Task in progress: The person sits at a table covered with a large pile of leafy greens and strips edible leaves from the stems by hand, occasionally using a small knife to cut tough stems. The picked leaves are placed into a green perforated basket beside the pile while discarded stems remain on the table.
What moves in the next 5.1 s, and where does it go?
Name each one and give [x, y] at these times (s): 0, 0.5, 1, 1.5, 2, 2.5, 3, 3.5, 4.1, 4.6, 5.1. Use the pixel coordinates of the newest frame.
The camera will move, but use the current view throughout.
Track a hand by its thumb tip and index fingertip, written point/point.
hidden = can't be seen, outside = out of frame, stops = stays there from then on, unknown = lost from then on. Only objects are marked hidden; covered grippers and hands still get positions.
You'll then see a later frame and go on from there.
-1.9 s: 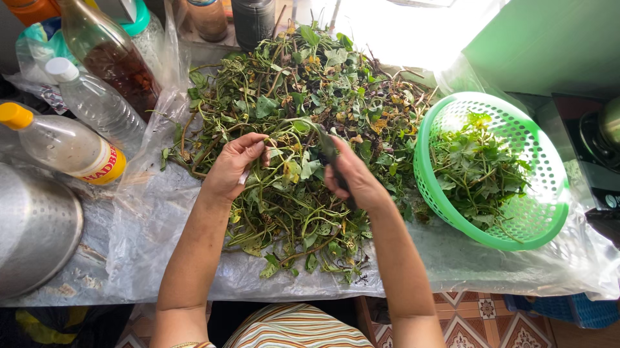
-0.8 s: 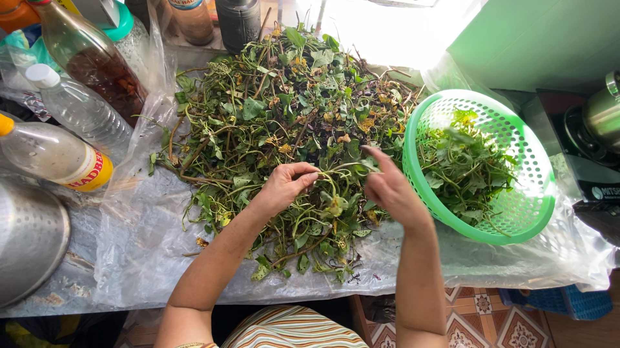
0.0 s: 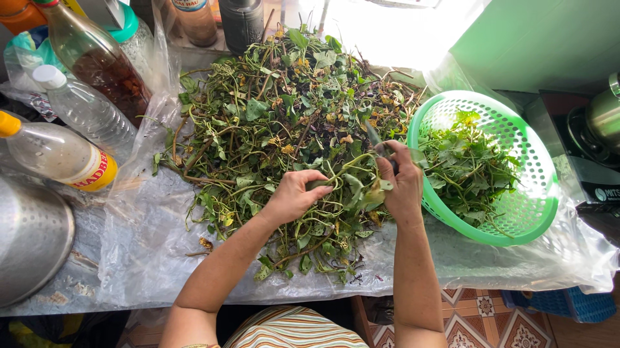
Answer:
small black-handled knife: [380, 147] [370, 157] [359, 167] [376, 156] [391, 146] [373, 155] [356, 165] [356, 176] hidden hidden [502, 189]
leafy green vine stem: [351, 172] [356, 165] [347, 172] [347, 154] [356, 158] [356, 157] [354, 158] [364, 160] [375, 159] [422, 168] hidden
left hand: [329, 190]/[328, 185] [332, 176]/[330, 171] [336, 174]/[332, 169] [330, 169]/[325, 164] [333, 178]/[335, 178] [335, 178]/[339, 178] [321, 168]/[331, 163] [334, 177]/[340, 180] [353, 171]/[352, 166] [410, 173]/[407, 169] [444, 158]/[445, 126]
right hand: [378, 158]/[386, 145] [424, 158]/[433, 135] [362, 177]/[357, 155] [456, 148]/[486, 140] [389, 157]/[392, 143] [368, 198]/[359, 167] [360, 175]/[361, 162] [358, 188]/[365, 169] [422, 172]/[427, 144] [469, 149]/[465, 154] [499, 187]/[506, 175]

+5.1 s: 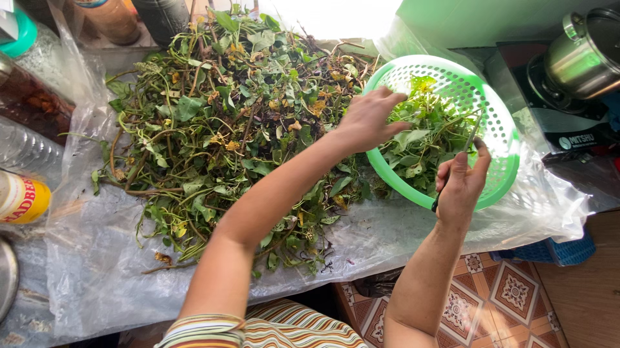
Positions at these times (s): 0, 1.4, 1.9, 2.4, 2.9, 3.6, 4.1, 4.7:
small black-handled knife: [465, 153] [391, 153] [315, 203] [329, 203] [293, 226] hidden hidden [334, 175]
green perforated basket: [441, 133] [429, 164] stops
vine stem with flower buds: hidden hidden [278, 211] [291, 205] [282, 211] [283, 206] [283, 193] hidden
left hand: [405, 128]/[403, 95] [365, 187]/[367, 183] [269, 206]/[264, 201] [268, 214]/[265, 213] [257, 216]/[258, 216] [270, 219]/[268, 216] [273, 196]/[272, 186] [324, 210]/[313, 206]
right hand: [461, 151]/[468, 137] [381, 166]/[395, 137] [307, 210]/[311, 206] [332, 206]/[328, 191] [293, 233]/[291, 203] [407, 153]/[444, 137] [300, 198]/[296, 184] [337, 179]/[349, 150]

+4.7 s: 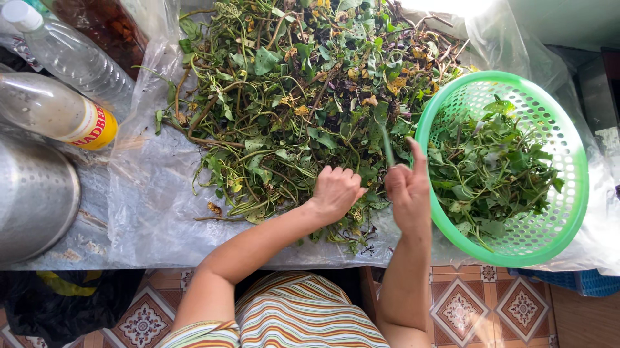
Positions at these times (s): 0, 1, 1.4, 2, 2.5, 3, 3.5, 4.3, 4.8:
small black-handled knife: [390, 159] [378, 166] [389, 151] [368, 153] [386, 152] [363, 154] [405, 145] [471, 131] [363, 153]
vine stem with flower buds: hidden [322, 117] [324, 84] [327, 114] [316, 111] [321, 118] [342, 142] [348, 141] [357, 159]
left hand: [362, 192]/[351, 186] [294, 130]/[304, 131] [286, 99]/[299, 106] [299, 118]/[311, 125] [285, 123]/[291, 123] [295, 125]/[305, 130] [323, 150]/[326, 149] [321, 161]/[328, 166] [334, 175]/[336, 170]
right hand: [394, 165]/[410, 137] [399, 157]/[370, 132] [414, 145]/[394, 113] [378, 141]/[361, 139] [397, 137]/[383, 128] [382, 136]/[350, 136] [464, 137]/[509, 125] [465, 134]/[505, 127] [365, 162]/[378, 146]

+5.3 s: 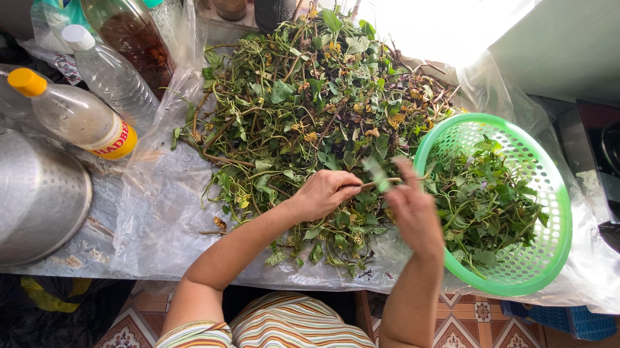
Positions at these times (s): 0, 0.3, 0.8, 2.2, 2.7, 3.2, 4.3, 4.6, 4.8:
small black-handled knife: [382, 181] [453, 168] [402, 174] [425, 148] [365, 179] hidden [399, 188] [378, 165] [403, 128]
vine stem with flower buds: [376, 182] [315, 133] [315, 163] [379, 173] [330, 173] [369, 201] hidden hidden hidden
long vine stem with broad leaves: hidden hidden hidden hidden hidden hidden [332, 162] [355, 166] [358, 140]
left hand: [359, 190]/[360, 186] [332, 137]/[321, 131] [340, 103]/[340, 98] [347, 191]/[349, 196] [321, 177]/[324, 181] [350, 206]/[349, 204] [329, 137]/[325, 129] [359, 147]/[358, 133] [341, 141]/[338, 111]
right hand: [394, 194]/[400, 165] [446, 174]/[476, 163] [399, 181]/[423, 154] [419, 155]/[433, 154] [373, 191]/[378, 159] [431, 157]/[455, 152] [402, 189]/[403, 163] [363, 165]/[367, 155] [383, 124]/[387, 131]

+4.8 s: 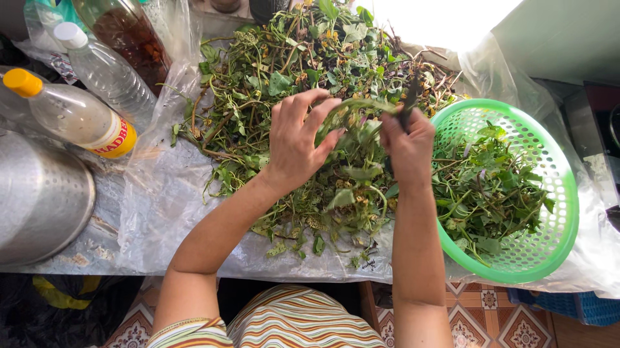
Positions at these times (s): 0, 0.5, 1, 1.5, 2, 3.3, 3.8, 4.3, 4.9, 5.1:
small black-handled knife: [404, 116] [407, 112] [350, 181] [387, 165] [362, 163] [368, 131] [333, 160] [466, 137] [340, 168] [385, 144]
long vine stem with broad leaves: [358, 130] [358, 124] [346, 120] [320, 117] [323, 142] [325, 162] [331, 164] [340, 161] [353, 158] [344, 161]
left hand: [340, 131]/[337, 101] [332, 140]/[331, 130] [323, 124]/[331, 118] [282, 110]/[291, 102] [288, 131]/[301, 127] [303, 156]/[309, 149] [311, 160]/[315, 150] [320, 152]/[321, 153] [316, 160]/[326, 159] [319, 163]/[325, 162]
right hand: [383, 113]/[387, 120] [388, 118]/[387, 128] [337, 185]/[345, 152] [394, 156]/[387, 132] [365, 154]/[357, 130] [367, 142]/[386, 116] [339, 168]/[337, 146] [453, 132]/[494, 122] [337, 177]/[352, 157] [384, 151]/[400, 142]

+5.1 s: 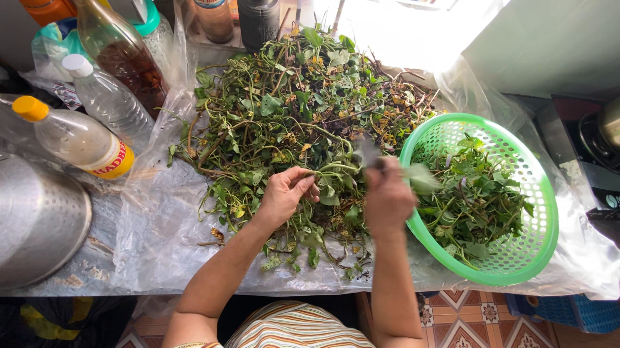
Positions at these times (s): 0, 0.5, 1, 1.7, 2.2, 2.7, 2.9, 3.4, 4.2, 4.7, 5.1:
small black-handled knife: [372, 159] [363, 180] [371, 155] [337, 196] [393, 160] [448, 162] [354, 183] [355, 164] [322, 190] [434, 173] [421, 174]
long vine stem with broad leaves: [335, 176] [335, 171] [338, 172] [324, 181] [334, 182] [331, 181] [335, 182] [336, 187] [325, 180] [342, 164] hidden
left hand: [311, 179]/[317, 178] [308, 170]/[317, 172] [317, 183]/[324, 183] [316, 179]/[324, 181] [322, 176]/[327, 177] [316, 176]/[322, 177] [321, 179]/[327, 180] [324, 182]/[327, 182] [309, 181]/[313, 182] [332, 171]/[335, 161] [377, 183]/[379, 163]
right hand: [372, 165]/[387, 156] [367, 175]/[357, 155] [374, 160]/[387, 148] [346, 195]/[330, 175] [393, 171]/[396, 164] [444, 166]/[488, 157] [367, 190]/[358, 165] [363, 177]/[369, 159] [324, 201]/[328, 180] [429, 178]/[461, 152] [426, 179]/[438, 162]

